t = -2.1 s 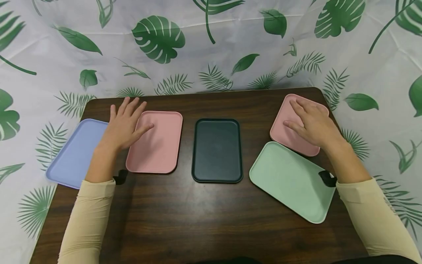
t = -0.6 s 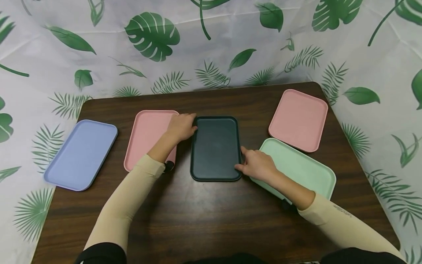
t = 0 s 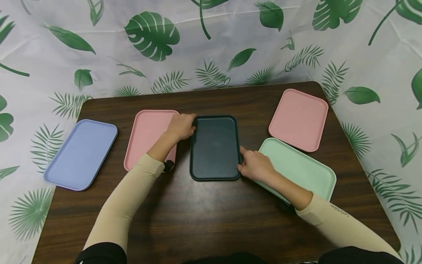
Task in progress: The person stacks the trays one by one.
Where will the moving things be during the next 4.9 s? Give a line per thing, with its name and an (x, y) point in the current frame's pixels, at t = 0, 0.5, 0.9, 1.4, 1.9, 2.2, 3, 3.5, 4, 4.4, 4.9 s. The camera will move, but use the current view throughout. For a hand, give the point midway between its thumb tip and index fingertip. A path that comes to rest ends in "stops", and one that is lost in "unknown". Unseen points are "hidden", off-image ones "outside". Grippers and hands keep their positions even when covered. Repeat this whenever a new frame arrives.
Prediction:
dark green tray: (215, 147) (214, 140) (212, 134) (213, 133) (213, 133) (213, 134) (219, 129) stops
left hand: (198, 121) (196, 114) (195, 109) (194, 110) (194, 110) (194, 110) (200, 107) (234, 138) (247, 171) (254, 170) (257, 170)
right hand: (241, 156) (239, 146) (237, 141) (238, 140) (237, 141) (237, 140) (251, 137) (311, 150) (338, 165) (334, 167) (332, 169)

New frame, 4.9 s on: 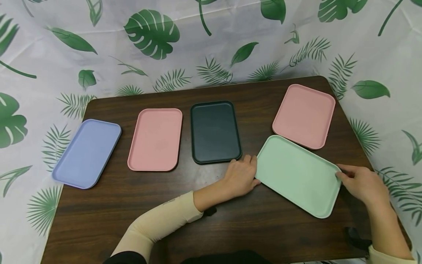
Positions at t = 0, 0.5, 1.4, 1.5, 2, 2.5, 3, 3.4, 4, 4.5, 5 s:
mint green tray: (297, 175) (294, 174) (269, 158) (264, 155) (243, 142) (226, 132) (215, 127) stops
left hand: (259, 169) (258, 166) (237, 142) (232, 138) (211, 120) (198, 108) (194, 100) (193, 101) (193, 103) stops
right hand: (339, 168) (337, 169) (314, 164) (309, 163) (285, 155) (262, 152) (245, 151) (239, 152) stops

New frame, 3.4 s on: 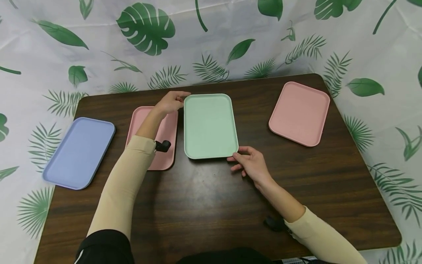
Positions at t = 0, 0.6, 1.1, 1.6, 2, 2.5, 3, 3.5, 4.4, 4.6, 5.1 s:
left hand: (189, 99) (189, 100) (191, 102) (191, 102) (192, 102) (191, 103) (191, 102) (210, 104) (268, 121) (274, 126) (276, 132)
right hand: (236, 151) (236, 151) (237, 150) (238, 150) (238, 150) (238, 150) (240, 151) (262, 147) (341, 110) (342, 108) (331, 111)

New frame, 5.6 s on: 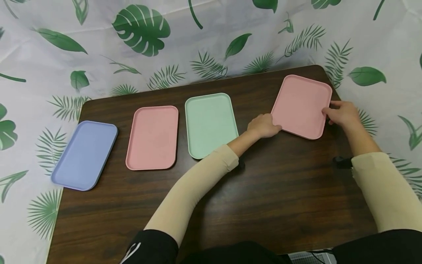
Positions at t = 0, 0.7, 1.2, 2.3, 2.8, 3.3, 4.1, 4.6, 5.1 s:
pink tray: (301, 106) (301, 107) (300, 105) (274, 100) (252, 99) (228, 111) (211, 122) stops
left hand: (277, 128) (275, 119) (273, 117) (246, 122) (222, 125) (202, 143) (190, 154) (191, 151) (191, 151)
right hand: (330, 105) (327, 107) (326, 104) (303, 96) (280, 93) (254, 100) (234, 110) stops

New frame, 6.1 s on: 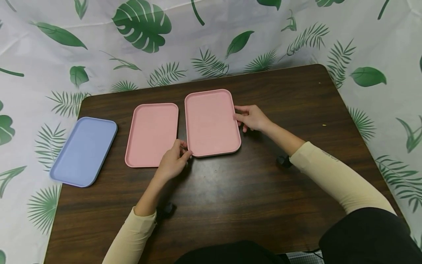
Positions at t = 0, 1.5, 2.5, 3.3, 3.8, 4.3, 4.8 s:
pink tray: (152, 135) (152, 135) (153, 135) (152, 136) (149, 134) (144, 129) (154, 120)
left hand: (192, 149) (129, 120) (135, 122) (133, 125) (129, 124) (122, 119) (129, 113)
right hand: (235, 111) (184, 164) (176, 154) (177, 153) (174, 150) (172, 145) (186, 139)

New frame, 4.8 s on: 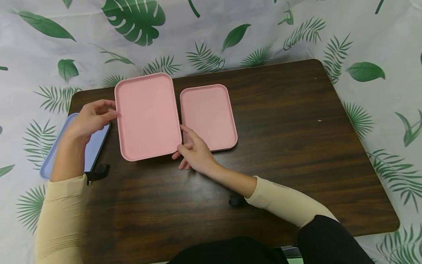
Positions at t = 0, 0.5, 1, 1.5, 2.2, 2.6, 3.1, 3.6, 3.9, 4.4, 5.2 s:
pink tray: (148, 117) (178, 111) (199, 106) (207, 111) (208, 113) (208, 115) stops
left hand: (121, 109) (149, 103) (170, 98) (180, 103) (184, 107) (184, 108) (185, 107) (185, 107) (184, 108) (184, 109) (164, 117)
right hand: (181, 135) (214, 130) (234, 126) (238, 128) (237, 130) (237, 130) (237, 132) (236, 132) (236, 132) (237, 132) (225, 126)

